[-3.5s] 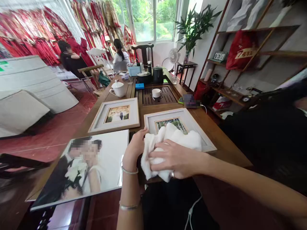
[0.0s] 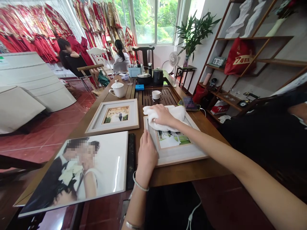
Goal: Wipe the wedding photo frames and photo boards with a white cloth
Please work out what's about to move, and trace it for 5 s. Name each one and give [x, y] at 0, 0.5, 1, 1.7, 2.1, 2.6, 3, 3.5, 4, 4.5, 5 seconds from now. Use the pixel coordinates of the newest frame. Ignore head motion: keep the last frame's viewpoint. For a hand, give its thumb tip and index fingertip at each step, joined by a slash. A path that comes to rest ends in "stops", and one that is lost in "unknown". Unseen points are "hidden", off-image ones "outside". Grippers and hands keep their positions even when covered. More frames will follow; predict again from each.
white cloth: [164, 117] [159, 118] [180, 126] [169, 126] [174, 136] [177, 143] [185, 151] [200, 139] [188, 128] [199, 130] [189, 122]
left hand: [148, 146]/[149, 130] [149, 144]/[149, 130] [148, 145]/[149, 130] [147, 133]/[147, 124] [151, 122]/[153, 128] [156, 129]/[154, 128] unknown
right hand: [153, 120]/[150, 110] [153, 127]/[142, 127] [179, 138]/[168, 125] [158, 138]/[148, 128] [160, 150]/[150, 141] [160, 170]/[147, 172] [184, 177]/[170, 177] [202, 143]/[195, 121] [180, 134]/[172, 124] [203, 136]/[194, 124] [172, 124]/[169, 116]

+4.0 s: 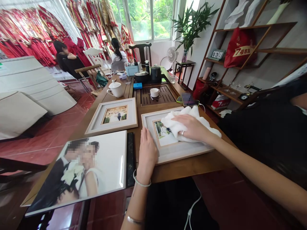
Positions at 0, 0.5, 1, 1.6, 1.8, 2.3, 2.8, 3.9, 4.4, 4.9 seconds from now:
white cloth: [186, 124] [197, 126] [187, 118] [182, 134] [194, 129] [181, 114] [159, 115] [171, 140] [178, 153] [196, 144]
left hand: [150, 140]/[149, 129] [150, 142]/[153, 130] [149, 143]/[154, 131] [150, 141]/[148, 128] [150, 142]/[149, 128] [150, 142]/[149, 128] [149, 143]/[148, 127] [147, 130]/[150, 137] [158, 133]/[153, 131] [148, 140]/[153, 128]
right hand: [179, 131]/[170, 121] [201, 132]/[191, 120] [170, 122]/[167, 113] [188, 147]/[168, 144] [195, 137]/[178, 129] [168, 116]/[163, 108] [150, 119]/[142, 112] [159, 157]/[145, 154] [178, 175]/[162, 177] [208, 154]/[190, 148]

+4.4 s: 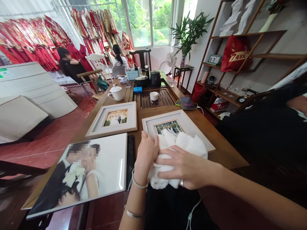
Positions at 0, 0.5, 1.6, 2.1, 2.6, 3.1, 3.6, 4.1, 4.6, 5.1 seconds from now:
white cloth: [177, 155] [195, 146] [175, 117] [191, 115] [192, 131] [195, 135] [183, 125] [192, 134] [181, 121] [197, 146]
left hand: [157, 136]/[153, 134] [148, 142]/[153, 130] [148, 143]/[156, 137] stops
right hand: [177, 176]/[162, 178] [206, 156]/[188, 150] [169, 127]/[158, 123] [191, 122]/[178, 113] [197, 136]/[185, 119] [200, 138]/[188, 124] [177, 135]/[165, 125] [202, 141]/[184, 129] [172, 129]/[164, 119] [201, 157]/[179, 148]

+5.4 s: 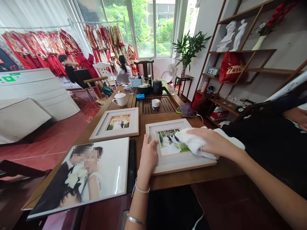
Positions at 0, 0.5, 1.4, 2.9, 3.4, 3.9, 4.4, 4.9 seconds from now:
white cloth: [201, 141] [183, 124] [168, 132] [205, 146] [187, 124] [173, 131] [189, 130] [182, 122]
left hand: [151, 148]/[159, 144] [151, 148]/[159, 144] [151, 142]/[153, 132] [149, 148]/[154, 134] [149, 149]/[154, 136] [150, 146]/[153, 135] [150, 147]/[156, 138] [150, 149]/[157, 143]
right hand: [202, 145]/[186, 135] [172, 126]/[168, 117] [164, 141]/[152, 135] [213, 152]/[193, 143] [180, 124]/[173, 118] [167, 141]/[157, 135] [188, 134]/[178, 127] [173, 127]/[164, 121]

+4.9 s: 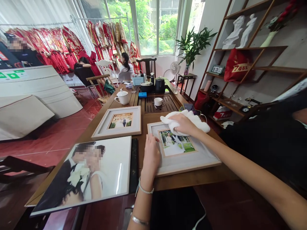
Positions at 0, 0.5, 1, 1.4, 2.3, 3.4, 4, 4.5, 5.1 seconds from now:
white cloth: [185, 122] [182, 138] [194, 125] [180, 122] [170, 135] [206, 156] [203, 138] [198, 141] [179, 122]
left hand: [152, 148]/[160, 143] [153, 147]/[160, 140] [152, 148]/[160, 145] [152, 147]/[160, 145] [150, 148]/[157, 146] [152, 148]/[155, 137] [155, 147]/[155, 135] [152, 148]/[154, 134] [152, 149]/[155, 138]
right hand: [176, 127]/[167, 120] [182, 151]/[166, 144] [191, 128]/[184, 118] [171, 125]/[165, 117] [166, 145]/[156, 140] [217, 173]/[190, 167] [206, 143]/[191, 134] [201, 147]/[187, 137] [168, 129]/[162, 122]

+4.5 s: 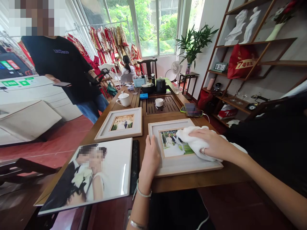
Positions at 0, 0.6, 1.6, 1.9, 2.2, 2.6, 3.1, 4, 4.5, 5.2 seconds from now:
white cloth: [199, 142] [180, 122] [166, 134] [170, 145] [177, 152] [189, 167] [205, 141] [179, 140] [161, 135] [209, 153]
left hand: [153, 149]/[155, 135] [153, 150]/[156, 139] [150, 147]/[155, 139] [151, 144]/[156, 141] [154, 137]/[158, 138] [152, 148]/[157, 136] [154, 151]/[161, 139] [155, 147]/[157, 137] [146, 143]/[146, 139] [155, 147]/[153, 135]
right hand: [203, 148]/[188, 138] [169, 130]/[163, 123] [162, 143]/[151, 135] [173, 159]/[157, 150] [178, 172]/[161, 169] [202, 187]/[177, 184] [210, 148]/[195, 137] [176, 152]/[161, 144] [153, 137]/[147, 129] [208, 164]/[188, 152]

